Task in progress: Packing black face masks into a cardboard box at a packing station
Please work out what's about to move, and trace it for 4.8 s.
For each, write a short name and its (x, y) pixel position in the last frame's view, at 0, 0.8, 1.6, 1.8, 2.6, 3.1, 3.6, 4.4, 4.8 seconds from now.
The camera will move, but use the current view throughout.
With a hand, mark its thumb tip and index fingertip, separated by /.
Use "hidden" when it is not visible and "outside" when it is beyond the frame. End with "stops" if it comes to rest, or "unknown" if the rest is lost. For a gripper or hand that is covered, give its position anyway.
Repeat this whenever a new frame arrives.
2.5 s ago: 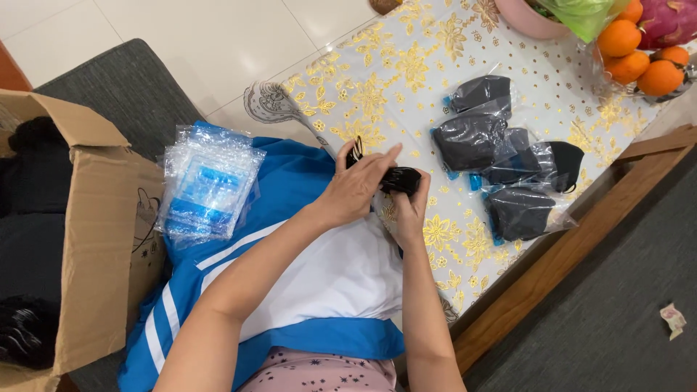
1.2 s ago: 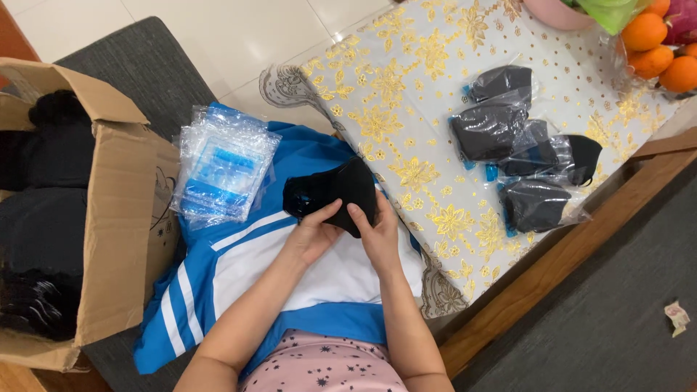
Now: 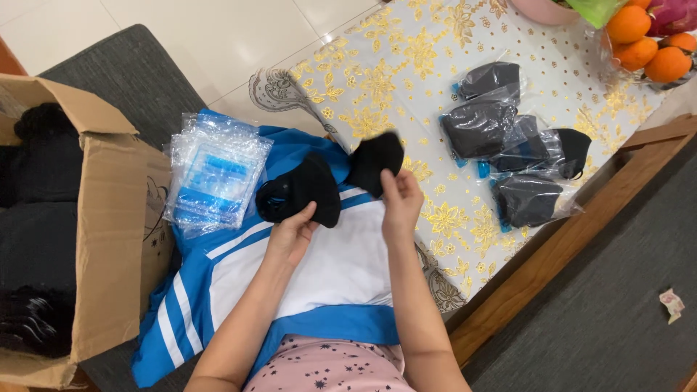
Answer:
black face mask: (375, 162) (388, 154) (385, 152) (385, 152) (385, 152) (385, 152) hidden hidden hidden
black face mask: hidden hidden hidden hidden hidden (316, 192) (385, 160) (388, 155) (384, 151)
right hand: (387, 173)/(389, 173) (394, 169)/(420, 154) (352, 166)/(364, 139) (349, 165)/(359, 139) (344, 205)/(341, 181) (334, 213)/(329, 209) (393, 175)/(394, 174) (400, 167)/(419, 158) (365, 158)/(382, 133)

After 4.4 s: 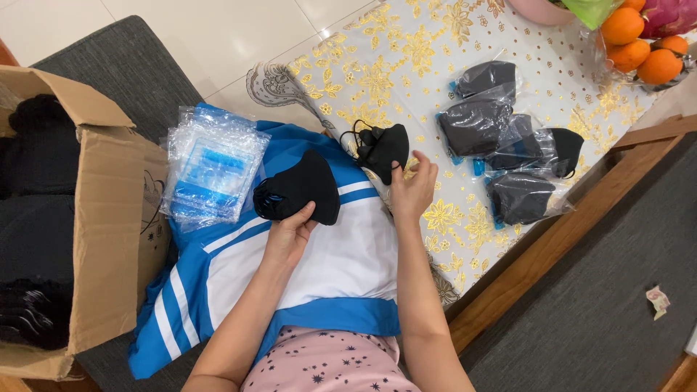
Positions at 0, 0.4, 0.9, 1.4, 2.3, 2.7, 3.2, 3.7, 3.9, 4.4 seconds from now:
black face mask: hidden hidden hidden hidden hidden (317, 182) (383, 146) (382, 147) (382, 147) (382, 156)
left hand: (315, 200)/(302, 186) (315, 201)/(304, 186) (314, 201)/(303, 186) (317, 203)/(306, 188) (320, 205)/(310, 191) (321, 205)/(312, 190) (319, 203)/(305, 186) (319, 204)/(305, 186) (318, 202)/(305, 184) (329, 203)/(317, 181)
right hand: (396, 164)/(415, 155) (362, 154)/(379, 130) (351, 166)/(356, 139) (359, 175)/(352, 160) (329, 206)/(331, 198) (337, 206)/(334, 198) (395, 163)/(394, 166) (392, 168)/(404, 160) (392, 167)/(404, 158) (339, 213)/(357, 173)

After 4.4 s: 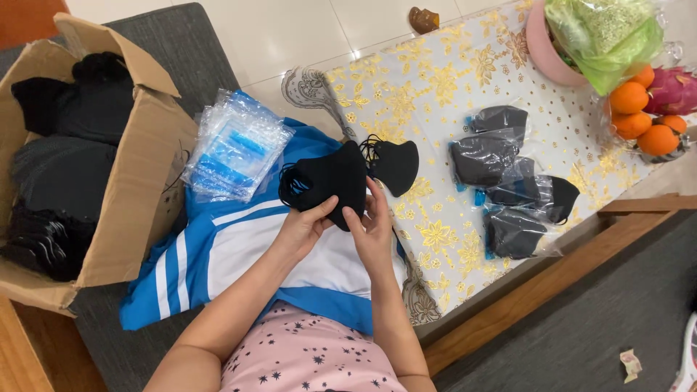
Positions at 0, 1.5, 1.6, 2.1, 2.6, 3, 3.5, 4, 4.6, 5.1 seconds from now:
stack of black face masks: (326, 185) (308, 185) (306, 185) (309, 187) (310, 187) (316, 188) (328, 199) (325, 199) (316, 187) (310, 189)
black face mask: hidden hidden hidden hidden hidden hidden hidden hidden (328, 193) (401, 160)
left hand: (338, 198)/(331, 178) (323, 197)/(311, 181) (322, 197)/(309, 180) (326, 198)/(312, 181) (324, 198)/(315, 182) (328, 194)/(321, 184) (343, 210)/(339, 198) (341, 211)/(336, 201) (332, 211)/(326, 194) (328, 204)/(313, 187)
right hand: (346, 209)/(369, 176) (393, 178)/(394, 177) (403, 177)/(402, 177) (408, 180)/(414, 178) (398, 180)/(409, 170) (389, 183)/(383, 175) (354, 183)/(360, 163) (348, 187)/(353, 186) (348, 207)/(343, 201) (404, 183)/(409, 179)

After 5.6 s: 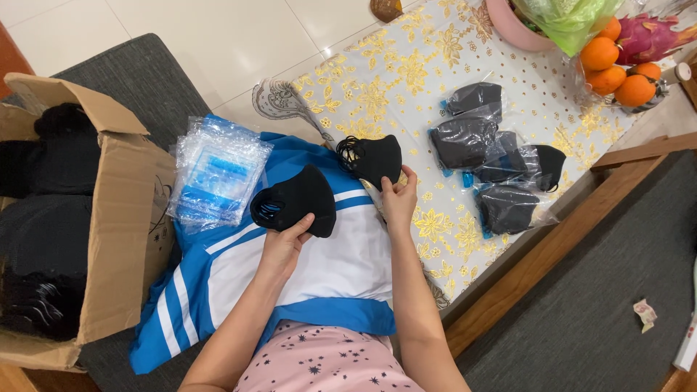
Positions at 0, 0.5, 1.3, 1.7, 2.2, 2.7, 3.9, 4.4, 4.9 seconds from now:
stack of black face masks: (296, 204) (298, 204) (311, 208) (312, 214) (308, 216) (290, 202) (292, 201) (295, 203) (303, 205)
black face mask: hidden hidden hidden hidden hidden (304, 198) (377, 158) stops
left hand: (315, 213)/(298, 201) (316, 213)/(304, 199) (328, 220)/(320, 204) (331, 222)/(325, 214) (330, 222)/(322, 212) (314, 209)/(307, 202) (310, 210)/(294, 198) (310, 211)/(299, 199) (319, 212)/(312, 201)
right hand: (386, 180)/(403, 170) (386, 182)/(408, 170) (334, 209)/(346, 178) (335, 196)/(340, 168) (333, 193)/(335, 187) (325, 216)/(325, 208) (389, 177)/(396, 175) (391, 180)/(404, 173) (330, 213)/(344, 180)

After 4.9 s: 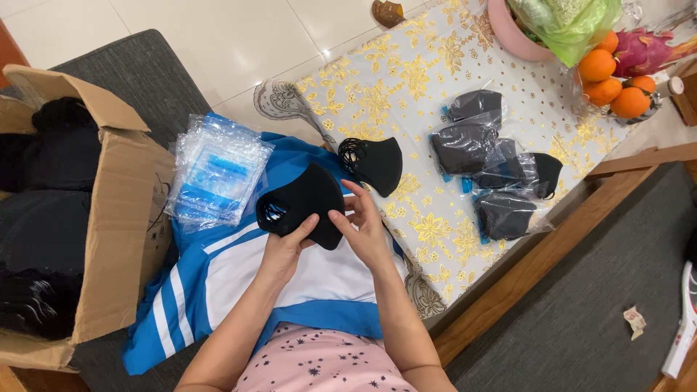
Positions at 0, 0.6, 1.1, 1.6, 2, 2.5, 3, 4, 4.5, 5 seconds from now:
stack of black face masks: (304, 206) (311, 215) (312, 216) (294, 204) (294, 201) (297, 201) (298, 202) (313, 214) (313, 220) (296, 205)
black face mask: hidden hidden hidden (313, 201) (375, 153) (376, 159) stops
left hand: (320, 213)/(313, 202) (329, 224)/(320, 213) (329, 226)/(315, 214) (318, 212)/(309, 203) (313, 211)/(302, 199) (317, 213)/(302, 197) (316, 214)/(303, 197) (330, 228)/(322, 215) (331, 230)/(323, 220) (321, 217)/(312, 207)
right hand: (331, 213)/(345, 181) (339, 199)/(343, 172) (337, 199)/(340, 188) (330, 216)/(329, 208) (381, 174)/(382, 173) (385, 175)/(397, 170) (384, 177)/(393, 166) (339, 201)/(351, 169) (339, 201)/(338, 189) (331, 220)/(328, 213)

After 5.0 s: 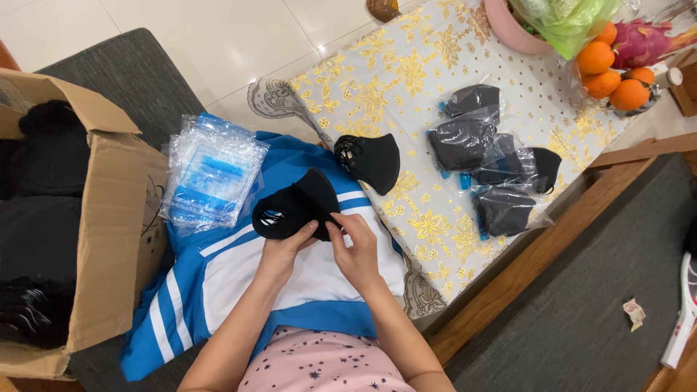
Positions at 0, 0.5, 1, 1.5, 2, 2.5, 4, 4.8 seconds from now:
stack of black face masks: (294, 208) (292, 206) (295, 208) (295, 202) (293, 203) (300, 200) (298, 193) (297, 193)
black face mask: (310, 204) (373, 153) (376, 160) (374, 163) (372, 164) (372, 164) hidden hidden
left hand: (320, 220)/(310, 209) (312, 216)/(301, 203) (316, 219)/(304, 206) (312, 216)/(302, 198) (308, 215)/(299, 199) (316, 212)/(306, 196) (313, 207)/(303, 193) (310, 206)/(301, 192)
right hand: (330, 223)/(327, 216) (380, 179)/(382, 178) (387, 177)/(390, 174) (386, 178)/(400, 173) (357, 193)/(358, 189) (328, 207)/(340, 186) (385, 181)/(386, 176) (388, 181)/(400, 173)

